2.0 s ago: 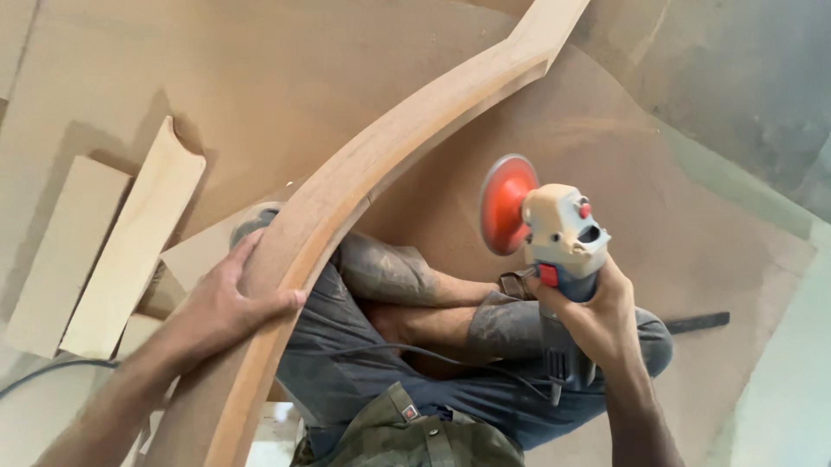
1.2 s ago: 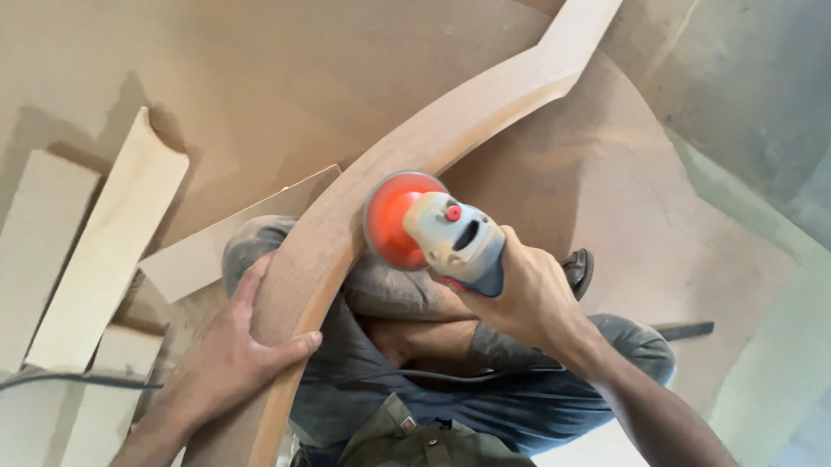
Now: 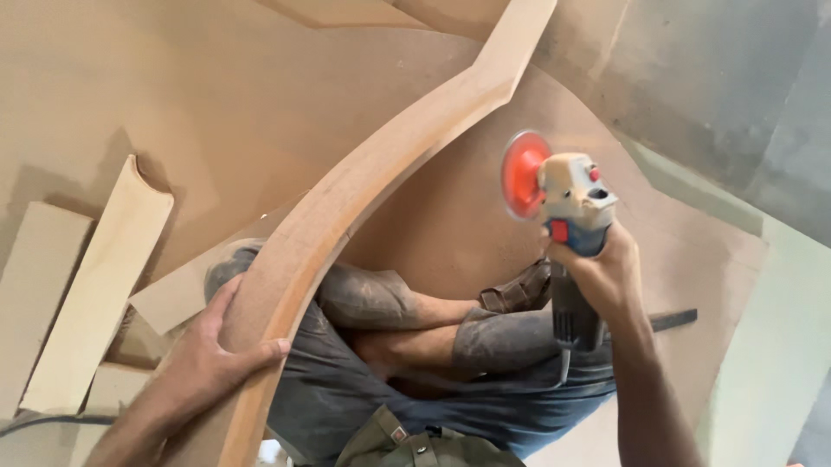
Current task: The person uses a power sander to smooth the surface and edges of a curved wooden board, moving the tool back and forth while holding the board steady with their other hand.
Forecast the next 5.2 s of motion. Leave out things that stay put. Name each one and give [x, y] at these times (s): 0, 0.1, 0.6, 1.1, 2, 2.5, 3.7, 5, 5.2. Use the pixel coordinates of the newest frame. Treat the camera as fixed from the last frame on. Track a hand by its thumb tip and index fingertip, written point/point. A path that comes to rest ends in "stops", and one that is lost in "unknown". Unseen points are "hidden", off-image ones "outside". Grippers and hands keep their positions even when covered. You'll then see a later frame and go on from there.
power sander with orange disc: [573, 210] [567, 227] [574, 262] [492, 260] [423, 285] [453, 225] [611, 258] [638, 272] [655, 280]
long curved wooden board: [299, 249] [298, 247] [292, 245] [294, 278] [294, 283] [308, 267] [84, 212] [54, 360] [63, 408]
left hand: [290, 341]/[244, 275] [288, 339]/[242, 280] [284, 342]/[225, 273] [305, 356]/[251, 277] [306, 366]/[248, 284] [304, 366]/[248, 285] [91, 311]/[25, 243] [320, 225]/[282, 142] [309, 313]/[275, 217]
right hand: [546, 239]/[561, 213] [541, 259]/[556, 232] [546, 292]/[562, 266] [475, 301]/[492, 261] [423, 322]/[442, 274] [448, 262]/[476, 219] [591, 267]/[588, 263] [614, 289]/[622, 259] [633, 298]/[641, 262]

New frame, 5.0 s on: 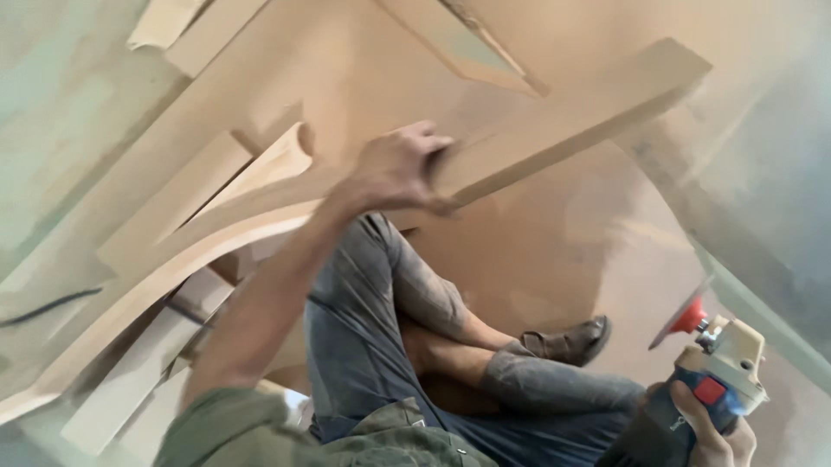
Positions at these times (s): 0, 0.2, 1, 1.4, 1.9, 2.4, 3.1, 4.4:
power sander with orange disc: [708, 387] [728, 397] [736, 405] [698, 374] [696, 380] [690, 385] [656, 359] [776, 268]
long curved wooden board: [221, 227] [220, 260] [222, 253] [241, 240] [241, 236] [239, 241] [246, 248] [277, 242]
left hand: [451, 217]/[446, 146] [416, 280]/[419, 197] [391, 292]/[379, 194] [419, 257]/[433, 204] [422, 255]/[432, 205] [413, 279]/[424, 185] [411, 261]/[426, 203] [426, 280]/[439, 222]
right hand: [679, 393]/[692, 371] [701, 404]/[715, 376] [703, 404]/[722, 379] [656, 384]/[680, 355] [655, 390]/[680, 360] [651, 392]/[673, 366] [614, 382]/[648, 352] [715, 293]/[777, 269]

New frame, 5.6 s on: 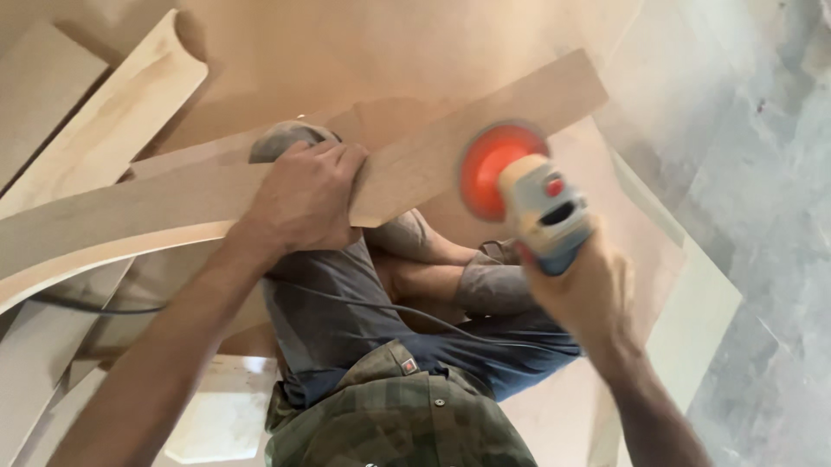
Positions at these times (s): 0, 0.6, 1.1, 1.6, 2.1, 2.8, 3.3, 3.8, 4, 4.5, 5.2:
power sander with orange disc: [543, 214] [598, 239] [455, 261] [580, 200] [668, 211] [492, 256] [486, 237] [666, 159] [599, 185] [475, 241] [589, 196]
long curved wooden board: [117, 221] [97, 228] [112, 224] [124, 222] [98, 229] [78, 225] [97, 225] [114, 214] [102, 220] [115, 217] [107, 218]
left hand: [355, 223]/[357, 168] [352, 223]/[357, 171] [347, 215]/[356, 165] [356, 220]/[362, 166] [349, 225]/[358, 161] [317, 210]/[322, 143] [326, 209]/[326, 146] [332, 215]/[331, 154] [331, 209]/[331, 149] stops
right hand: [523, 249]/[561, 224] [561, 269]/[597, 239] [457, 295]/[480, 252] [553, 234]/[587, 206] [624, 241]/[662, 207] [475, 292]/[513, 260] [478, 271]/[515, 229] [621, 192]/[662, 166] [566, 221]/[611, 192] [473, 278]/[505, 240] [559, 226]/[592, 202]

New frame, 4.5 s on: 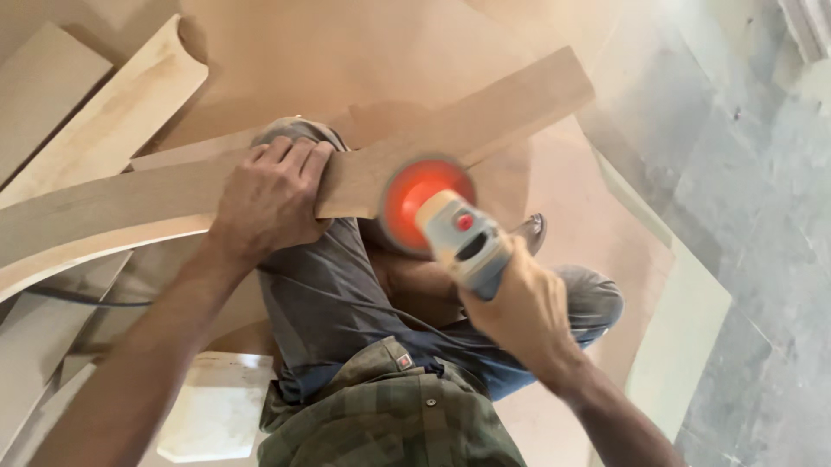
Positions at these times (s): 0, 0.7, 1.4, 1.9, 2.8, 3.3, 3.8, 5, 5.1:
power sander with orange disc: [464, 244] [571, 202] [568, 193] [534, 220] [645, 166] [443, 260] [541, 209] [609, 274] [607, 270]
long curved wooden board: [104, 214] [96, 215] [113, 217] [87, 221] [108, 213] [88, 225] [92, 218] [139, 200] [124, 205]
left hand: [325, 210]/[325, 150] [321, 211]/[324, 151] [323, 210]/[324, 156] [319, 208]/[321, 149] [323, 211]/[328, 150] [326, 216]/[329, 147] [329, 212]/[331, 146] [343, 232]/[338, 146] [330, 219]/[345, 142]
right hand: [461, 279]/[492, 243] [543, 230]/[575, 207] [540, 227]/[575, 202] [510, 250]/[544, 231] [602, 194]/[645, 171] [443, 297]/[474, 260] [515, 243]/[551, 216] [589, 275]/[588, 266] [584, 272]/[589, 257]

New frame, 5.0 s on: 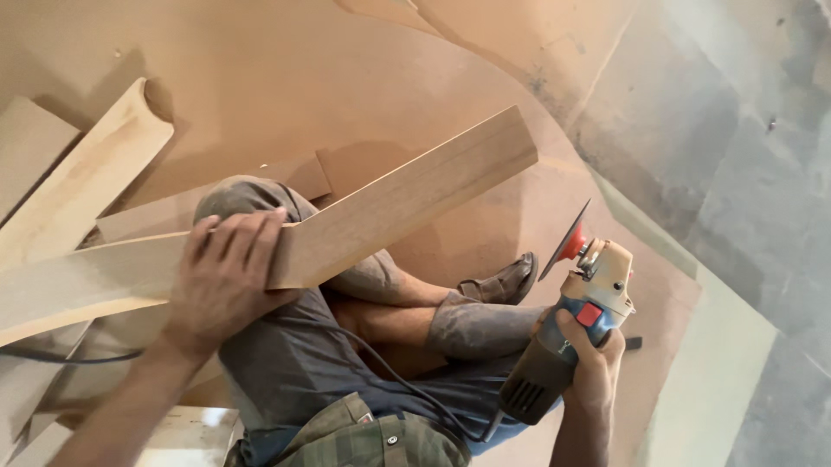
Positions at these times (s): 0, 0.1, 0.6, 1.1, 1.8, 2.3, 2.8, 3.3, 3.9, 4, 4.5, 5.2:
power sander with orange disc: [584, 311] [580, 309] [556, 276] [571, 262] [613, 271] [553, 295] [612, 234] [528, 280] [588, 254] [570, 260] [510, 300] [505, 296]
long curved wooden board: [78, 285] [65, 291] [106, 285] [136, 282] [135, 282] [168, 274] [168, 274] [161, 279] [107, 281] [85, 288] [25, 324] [5, 323]
left hand: [299, 289]/[280, 209] [287, 276]/[288, 205] [291, 287]/[290, 217] [291, 292]/[292, 231] [403, 223]/[375, 191] [418, 167]/[389, 210] [420, 169]/[394, 207] [418, 169]/[399, 207] [416, 156]/[398, 199] [413, 155]/[398, 198] [409, 147]/[414, 174] [338, 207]/[312, 228]
right hand: [563, 314]/[564, 303] [555, 312]/[562, 295] [528, 311]/[569, 280] [545, 296]/[592, 271] [572, 307]/[612, 284] [531, 326]/[572, 292] [579, 266]/[620, 239] [518, 315]/[551, 287] [553, 285]/[595, 255] [537, 292]/[576, 259] [481, 337]/[521, 294] [478, 335]/[512, 293]

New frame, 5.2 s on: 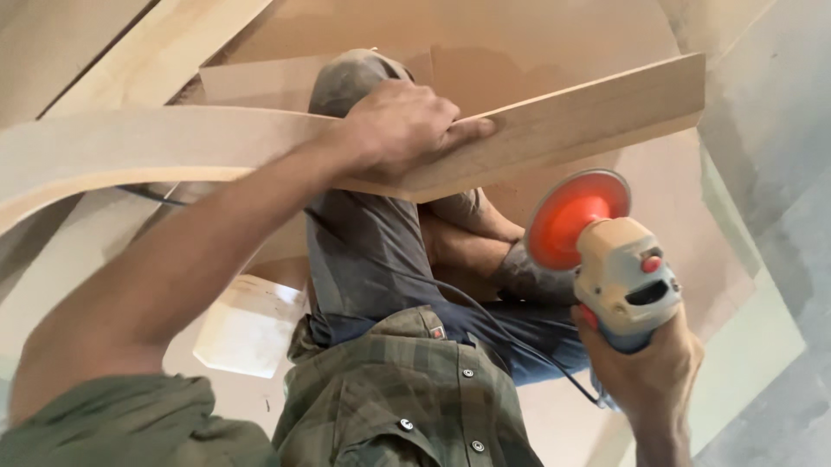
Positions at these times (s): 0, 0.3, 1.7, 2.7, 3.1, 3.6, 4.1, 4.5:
power sander with orange disc: [625, 285] [597, 299] [783, 273] [708, 334] [701, 337] [683, 326] [626, 312] [602, 297]
long curved wooden board: [136, 145] [148, 151] [199, 147] [250, 190] [274, 196] [313, 217] [284, 218] [274, 238]
left hand: [487, 133]/[435, 146] [503, 106]/[459, 147] [499, 135]/[450, 151] [213, 245]/[223, 143] [245, 227]/[232, 164] [507, 136]/[457, 122] [525, 123]/[501, 144] [525, 111]/[508, 133]
right hand: [580, 314]/[631, 285] [559, 326]/[610, 306] [723, 285]/[769, 262] [667, 335]/[698, 319] [654, 335]/[686, 316] [634, 334]/[668, 314] [573, 330]/[635, 312] [554, 319]/[617, 305]

